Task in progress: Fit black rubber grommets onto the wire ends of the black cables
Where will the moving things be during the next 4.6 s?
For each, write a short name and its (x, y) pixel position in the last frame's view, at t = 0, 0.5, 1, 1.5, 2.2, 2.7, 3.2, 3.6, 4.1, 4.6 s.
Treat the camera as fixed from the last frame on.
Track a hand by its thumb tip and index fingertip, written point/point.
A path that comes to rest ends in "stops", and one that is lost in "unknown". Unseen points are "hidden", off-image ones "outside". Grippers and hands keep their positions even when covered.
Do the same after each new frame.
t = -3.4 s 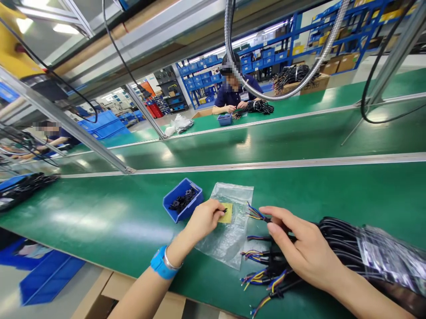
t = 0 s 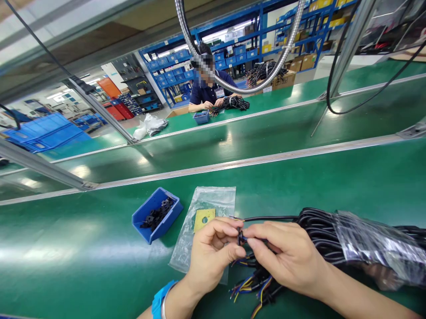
bundle of black cables wrapped in plastic: (333, 241) (331, 240) (328, 242) (324, 239) (337, 241) (337, 242) (334, 243) (327, 245) stops
black rubber grommet: (240, 237) (242, 233) (239, 225) (243, 235) (241, 226) (246, 233) (248, 231) (250, 240) (246, 235) (247, 237)
left hand: (245, 250)/(234, 235) (247, 248)/(238, 226) (236, 227)/(237, 218) (252, 248)/(243, 228) (242, 229)/(240, 220) (248, 241)/(243, 228) (256, 243)/(247, 230) (261, 250)/(252, 234) (241, 256)/(242, 226) (251, 245)/(247, 234)
right hand: (254, 240)/(245, 239) (256, 238)/(256, 243) (252, 233)/(247, 228) (252, 237)/(254, 247) (249, 229)/(250, 232) (252, 234)/(252, 241) (254, 233)/(259, 249) (252, 234)/(264, 253) (252, 234)/(256, 247) (250, 237)/(261, 253)

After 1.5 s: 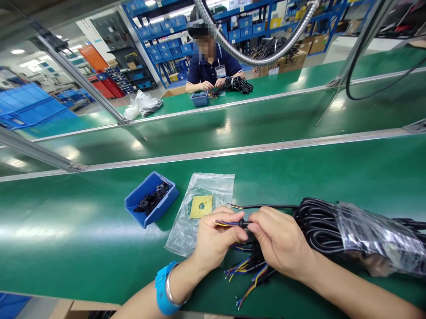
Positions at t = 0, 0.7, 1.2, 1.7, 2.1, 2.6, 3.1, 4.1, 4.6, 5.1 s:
bundle of black cables wrapped in plastic: (329, 230) (340, 231) (339, 233) (338, 234) (332, 236) (330, 235) (331, 236) (330, 235) (328, 240) (335, 241)
black rubber grommet: (242, 223) (240, 214) (245, 220) (247, 219) (250, 228) (246, 223) (246, 225) (248, 250) stops
left hand: (252, 236)/(243, 217) (242, 216)/(240, 208) (248, 229)/(243, 216) (256, 231)/(247, 218) (261, 238)/(252, 222) (240, 243)/(242, 214) (251, 233)/(246, 221) (233, 210)/(233, 215) (240, 219)/(247, 215) (240, 226)/(249, 224)
right hand: (253, 225)/(253, 235) (249, 217)/(249, 220) (252, 222)/(251, 229) (254, 221)/(258, 236) (252, 222)/(262, 240) (252, 222)/(255, 235) (250, 225)/(259, 240) (266, 215)/(268, 210) (256, 219)/(258, 217) (254, 222)/(250, 220)

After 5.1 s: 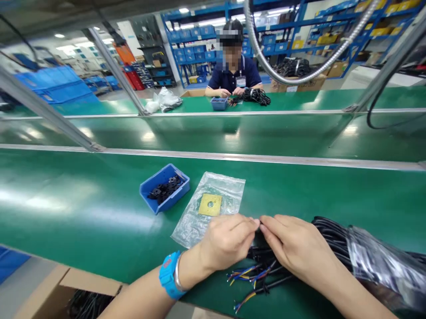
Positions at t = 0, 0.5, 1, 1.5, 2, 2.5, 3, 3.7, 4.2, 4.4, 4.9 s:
bundle of black cables wrapped in plastic: (343, 253) (324, 246) (324, 243) (323, 244) (325, 244) (335, 246) (336, 245) (356, 249) (352, 249) stops
black rubber grommet: hidden hidden hidden hidden (174, 179) (201, 184) (218, 206) (251, 218) (253, 223) stops
left hand: (249, 227)/(259, 225) (163, 176)/(166, 173) (174, 181)/(175, 177) (165, 175)/(170, 170) (174, 179)/(175, 178) (199, 186)/(201, 182) (215, 208)/(213, 213) (251, 215)/(244, 217) (253, 224)/(252, 215) (252, 224)/(251, 216) (252, 227)/(249, 218)
right hand: (263, 225)/(257, 223) (264, 233)/(257, 228) (264, 238)/(261, 237) (263, 238)/(260, 236) (263, 239)/(258, 234) (263, 234)/(261, 236) (264, 235)/(260, 237) (277, 231)/(269, 223) (275, 228)/(265, 227) stops

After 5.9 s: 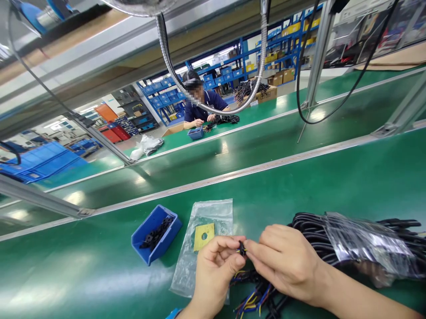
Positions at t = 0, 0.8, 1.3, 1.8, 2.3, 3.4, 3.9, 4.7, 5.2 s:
bundle of black cables wrapped in plastic: (325, 244) (324, 244) (322, 243) (325, 247) (326, 245) (323, 245) (319, 244) (321, 246) (314, 240)
black rubber grommet: (242, 249) (244, 233) (252, 245) (256, 249) (245, 231) (256, 241) (256, 239) (253, 240) (252, 239)
left hand: (243, 256)/(235, 248) (248, 239)/(239, 229) (260, 256)/(251, 241) (270, 263)/(259, 249) (246, 230)/(245, 226) (267, 249)/(256, 244) (264, 247)/(256, 237) (247, 245)/(246, 235) (248, 242)/(248, 232)
right hand: (254, 253)/(245, 249) (261, 235)/(261, 242) (262, 242)/(275, 256) (264, 247)/(273, 261) (262, 229)/(260, 239) (266, 241)/(270, 255) (262, 235)/(270, 252) (258, 240)/(259, 250) (257, 242)/(261, 251)

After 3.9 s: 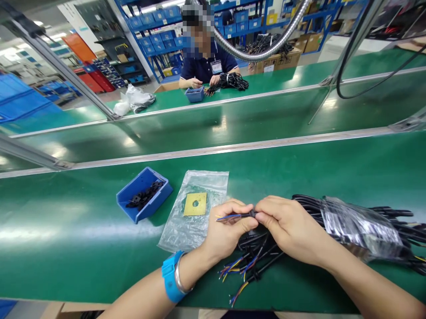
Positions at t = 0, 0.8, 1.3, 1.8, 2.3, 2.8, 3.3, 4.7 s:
bundle of black cables wrapped in plastic: (321, 227) (321, 228) (312, 221) (313, 224) (319, 229) (323, 233) (316, 236) (355, 280)
black rubber grommet: (253, 214) (247, 213) (246, 212) (249, 218) (248, 211) (246, 223) (243, 225) hidden
left hand: (260, 222)/(252, 212) (242, 218)/(240, 208) (244, 216)/(242, 206) (255, 230)/(247, 216) (247, 218)/(242, 204) (239, 234)/(246, 233) (242, 220)/(243, 223) (340, 268)/(323, 203)
right hand: (259, 211)/(264, 227) (254, 215)/(251, 223) (252, 216)/(253, 224) (253, 216)/(260, 230) (256, 211)/(253, 219) (260, 226)/(256, 227) (339, 250)/(299, 197) (370, 308)/(363, 227)

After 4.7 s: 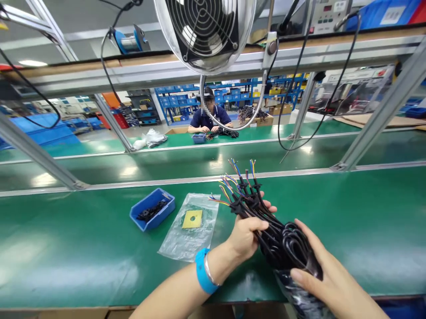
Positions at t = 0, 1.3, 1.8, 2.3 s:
bundle of black cables wrapped in plastic: (283, 244) outside outside outside
cardboard box of cables: (103, 280) (103, 280) outside outside
left hand: (266, 226)/(263, 199) outside outside unknown
right hand: (294, 263)/(297, 223) outside unknown

